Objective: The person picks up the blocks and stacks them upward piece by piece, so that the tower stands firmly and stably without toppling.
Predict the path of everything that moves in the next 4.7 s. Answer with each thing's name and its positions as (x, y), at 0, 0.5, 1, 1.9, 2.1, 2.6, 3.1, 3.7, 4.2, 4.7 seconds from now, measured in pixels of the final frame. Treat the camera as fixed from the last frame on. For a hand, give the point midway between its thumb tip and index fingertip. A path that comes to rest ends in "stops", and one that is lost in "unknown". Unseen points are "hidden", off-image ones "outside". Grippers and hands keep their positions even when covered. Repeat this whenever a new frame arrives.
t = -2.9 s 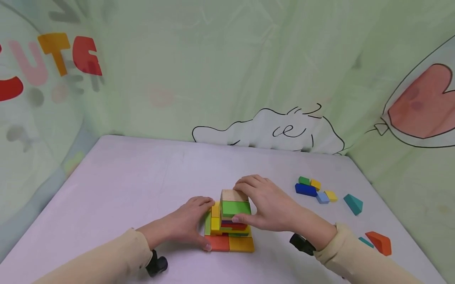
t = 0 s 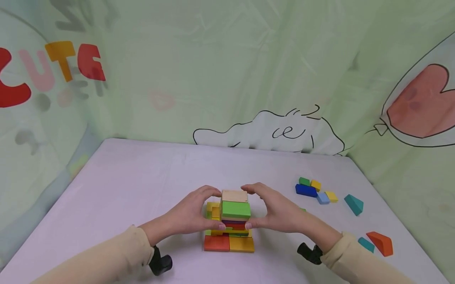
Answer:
small green square block: hidden hidden hidden hidden hidden (290, 214) (290, 214) (284, 216) (270, 189) (231, 193)
left hand: (236, 210) (237, 209) (237, 209) (242, 204) stops
right hand: (252, 205) (250, 206) (251, 205) (251, 206) (252, 206) (281, 183) (303, 218) (292, 219) (282, 195) (245, 195)

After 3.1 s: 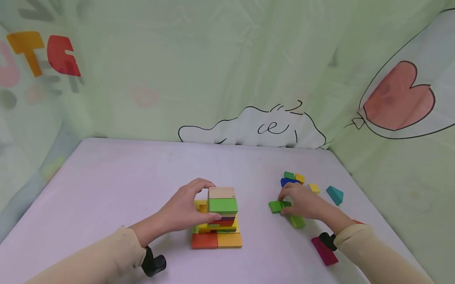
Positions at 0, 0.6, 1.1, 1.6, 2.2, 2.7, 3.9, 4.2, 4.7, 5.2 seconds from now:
small green square block: (275, 207) (270, 209) (256, 183) (217, 189) stops
small green square block: (286, 205) (286, 205) (286, 205) (286, 205) (286, 205) (286, 205) (262, 184) (235, 185) (230, 189) (229, 189)
right hand: (289, 210) (277, 212) (267, 188) (231, 190) (230, 191) (272, 189) (276, 189) (250, 188) (244, 189) (242, 191)

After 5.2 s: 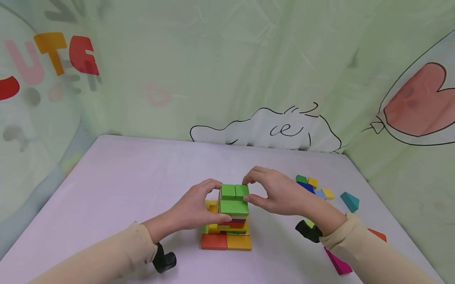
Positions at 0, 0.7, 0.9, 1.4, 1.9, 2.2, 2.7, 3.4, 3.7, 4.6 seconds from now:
small lime green square block: (309, 223) (309, 223) (309, 223) (309, 223) (309, 223) (309, 223) (309, 223) (309, 223) (309, 223) (299, 228)
right hand: (254, 194) (261, 188) (285, 193) (285, 202) (247, 192) (244, 193) (243, 193) (242, 193) (256, 183) (305, 231)

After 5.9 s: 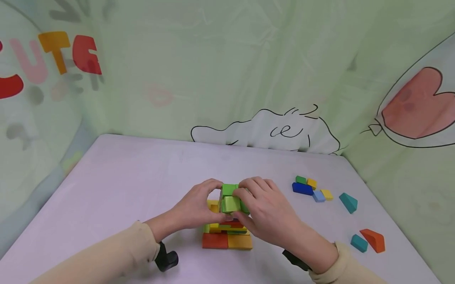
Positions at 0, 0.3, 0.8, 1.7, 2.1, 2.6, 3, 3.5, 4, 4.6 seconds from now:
right hand: (245, 206) (245, 207) (252, 214) (257, 188) (255, 191) (255, 189) (250, 188) (249, 188) (280, 170) (307, 177)

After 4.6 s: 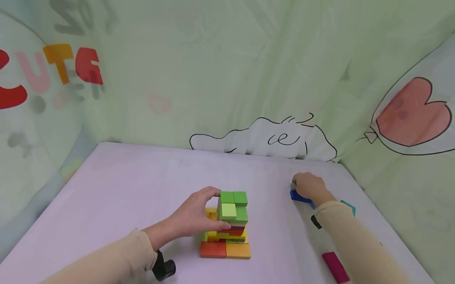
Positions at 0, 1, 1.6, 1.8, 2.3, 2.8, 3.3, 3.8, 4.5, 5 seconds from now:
small dark green square block: hidden (264, 215) (263, 222) (262, 222) (260, 211) (245, 212) stops
right hand: (305, 184) (277, 217) (277, 225) (276, 226) (274, 214) (260, 216) (258, 214) (259, 215) (239, 206) (239, 206)

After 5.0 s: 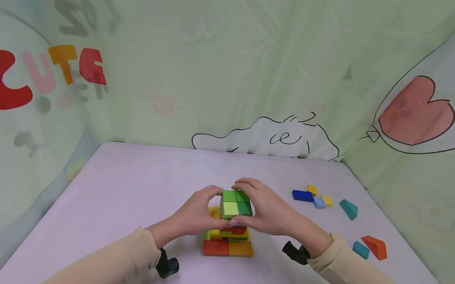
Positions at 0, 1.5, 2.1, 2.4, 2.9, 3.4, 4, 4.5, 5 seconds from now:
small golden yellow square block: (312, 190) (312, 189) (288, 185) (262, 199) (262, 201) (249, 177) (231, 192) stops
right hand: (242, 205) (326, 190) (298, 188) (270, 199) (273, 204) (261, 181) (244, 194) (242, 194) (298, 176)

